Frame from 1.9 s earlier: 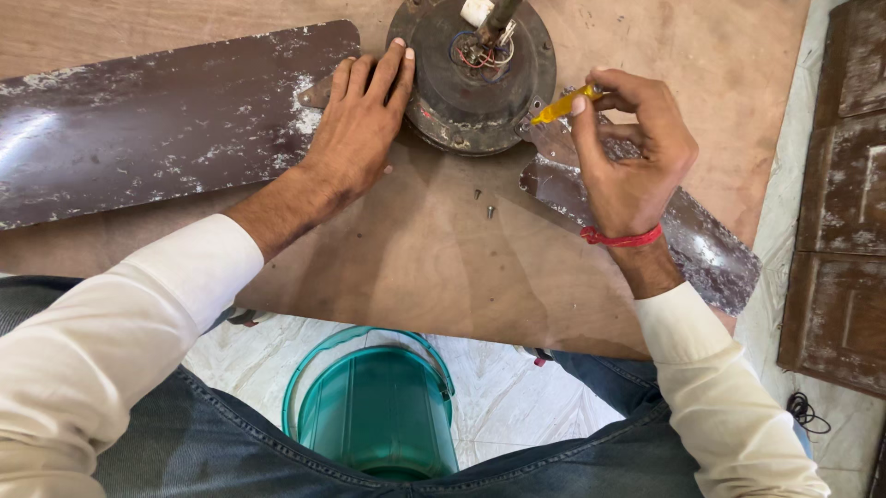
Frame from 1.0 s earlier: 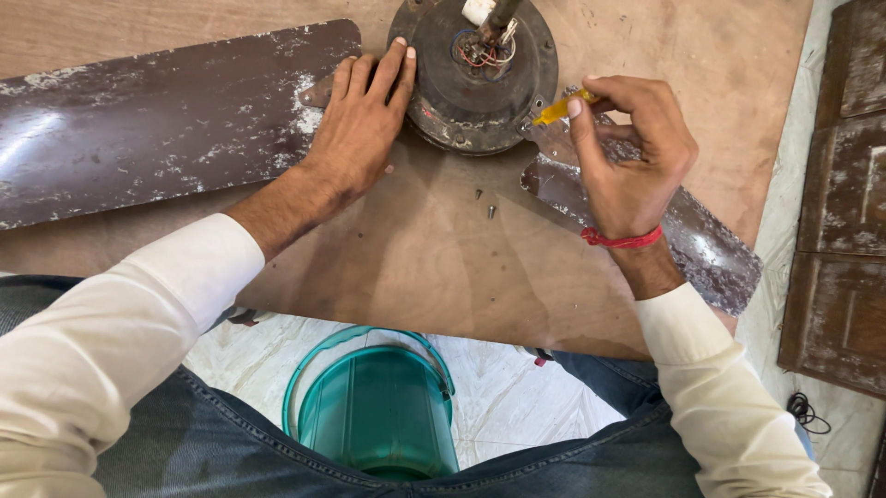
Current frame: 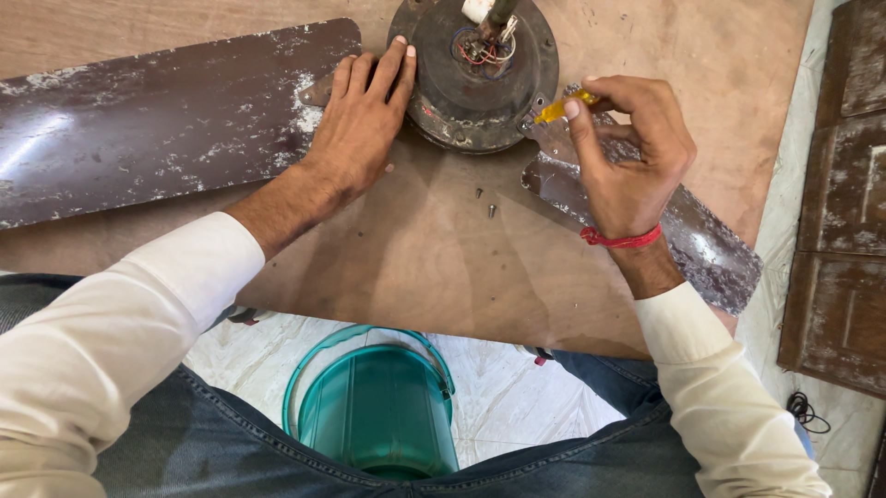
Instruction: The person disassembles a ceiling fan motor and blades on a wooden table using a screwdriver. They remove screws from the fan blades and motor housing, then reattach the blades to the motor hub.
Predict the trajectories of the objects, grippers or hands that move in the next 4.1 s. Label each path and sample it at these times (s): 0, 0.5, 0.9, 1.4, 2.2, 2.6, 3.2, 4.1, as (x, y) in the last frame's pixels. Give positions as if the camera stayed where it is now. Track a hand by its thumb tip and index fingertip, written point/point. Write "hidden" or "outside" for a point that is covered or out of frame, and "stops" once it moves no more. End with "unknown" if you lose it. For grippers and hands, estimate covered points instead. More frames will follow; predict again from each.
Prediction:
small blade screw: (527, 126) (527, 125) (527, 123) (528, 123) (530, 123) (530, 123) (531, 125) (478, 215)
right hand: (573, 102)/(588, 89) (572, 101)/(589, 85) (578, 101)/(589, 80) (591, 103)/(597, 76) (589, 99)/(596, 77) (573, 127)/(551, 116) (533, 136)/(540, 120) (481, 224)/(483, 199)

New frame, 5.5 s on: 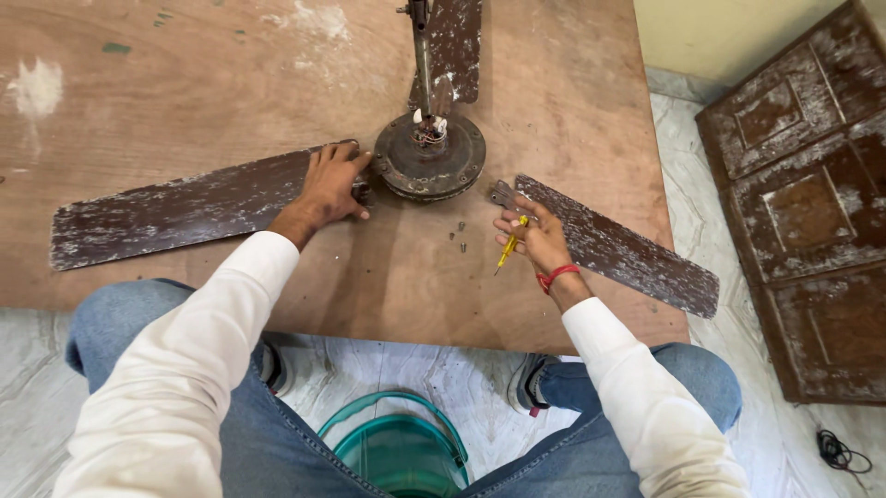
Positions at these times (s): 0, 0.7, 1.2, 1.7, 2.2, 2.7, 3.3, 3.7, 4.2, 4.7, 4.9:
yellow screwdriver: (511, 243) (502, 236) (500, 241) (494, 243) (479, 244) stops
worn brown fan blade: (609, 249) (626, 234) (657, 240) (550, 217) stops
ceiling fan motor with downrod and blades: (429, 155) (429, 155) (444, 150) (448, 148) (448, 149) (446, 153) (439, 154) stops
dark metal hanging shackle: (415, 8) (415, 8) outside outside outside outside (449, 3) (450, 3) (453, 6) (449, 15) (451, 16)
left hand: (363, 219)/(368, 153) (398, 132)/(373, 83) (421, 16)/outside (400, 18)/(401, 15) (421, 29)/(416, 22) (426, 29)/(421, 26) (425, 38)/(426, 25) (426, 36)/(428, 18) (430, 37)/(435, 21) (433, 43)/(432, 34) (433, 42)/(435, 35)
right hand: (516, 227)/(516, 200) (500, 216)/(495, 202) (499, 217)/(495, 204) (482, 223)/(485, 212) (477, 242)/(492, 215) (488, 136)/(492, 110) (449, 35)/(440, 13) (447, 33)/(440, 6) (452, 38)/(441, 9) (470, 42)/(474, 39) (476, 51)/(474, 39)

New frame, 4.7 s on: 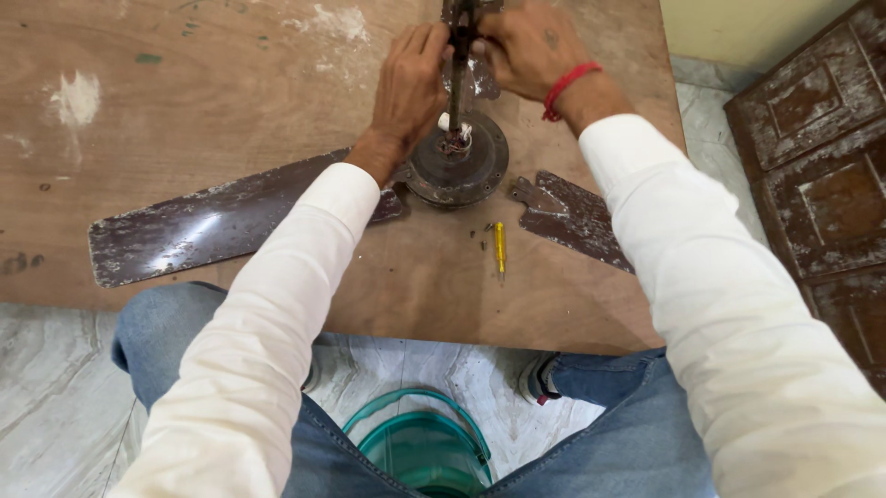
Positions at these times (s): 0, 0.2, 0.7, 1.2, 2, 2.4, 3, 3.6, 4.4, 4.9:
left hand: (445, 49)/(444, 40) (445, 47)/(447, 41) (447, 41)/(445, 31) (451, 48)/(449, 32) (454, 38)/(449, 36) (453, 30)/(451, 31) stops
right hand: (482, 45)/(486, 42) (489, 54)/(486, 42) (489, 42)/(485, 26) (484, 41)/(492, 39) (487, 44)/(486, 32) (483, 27)/(478, 16) (485, 22)/(481, 21) (487, 22)/(482, 14) stops

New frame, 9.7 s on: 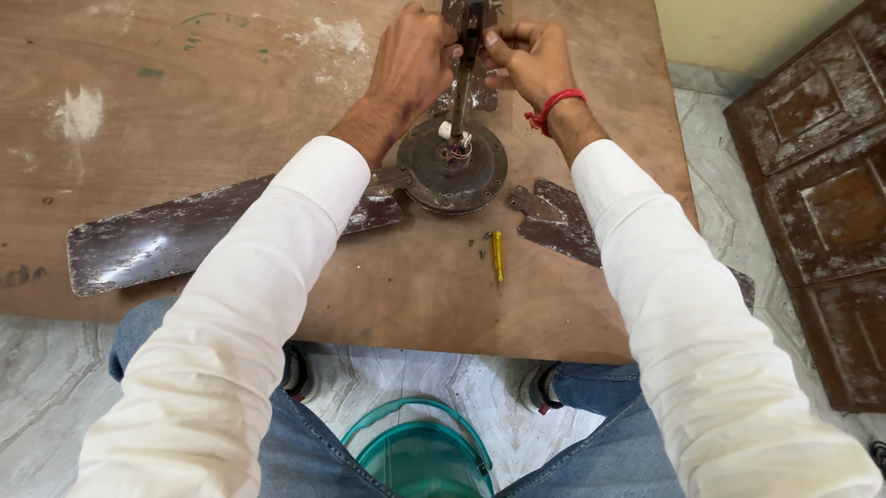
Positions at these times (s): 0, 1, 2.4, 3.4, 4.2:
dark metal hanging shackle: (473, 24) (470, 25) (472, 64) stops
left hand: (453, 49)/(451, 46) (452, 53)/(449, 48) (452, 81)/(449, 79) (452, 86)/(446, 85) (451, 88)/(448, 88)
right hand: (489, 36)/(484, 37) (484, 45)/(481, 33) (488, 66)/(481, 66) (486, 75)/(482, 66) (488, 79)/(483, 71)

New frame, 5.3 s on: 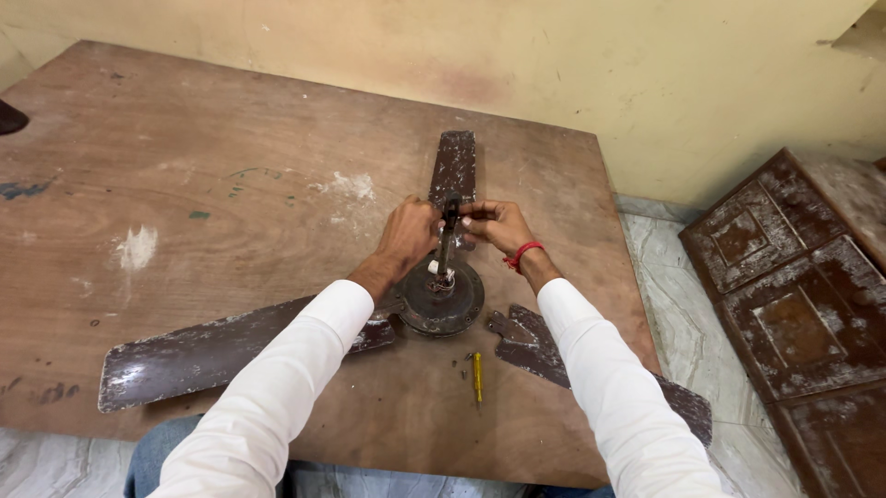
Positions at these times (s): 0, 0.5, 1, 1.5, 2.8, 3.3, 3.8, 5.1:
dark metal hanging shackle: (451, 210) (452, 212) (450, 204) (445, 214) (439, 383) (440, 388) (439, 389) hidden
long metal bolt: hidden hidden hidden hidden (454, 378) (449, 406) (462, 388) (452, 375)
left hand: (438, 224)/(435, 225) (430, 231)/(437, 222) (434, 217)/(438, 215) (434, 223)/(435, 216) (421, 387)/(424, 378) (411, 394)/(423, 381) (413, 396)/(437, 365) (433, 376)/(442, 375)
right hand: (466, 218)/(459, 209) (466, 220)/(462, 212) (467, 205)/(459, 209) (464, 193)/(455, 201) (462, 383)/(456, 387) (454, 398)/(450, 400) (457, 394)/(454, 386) (459, 379)/(459, 370)

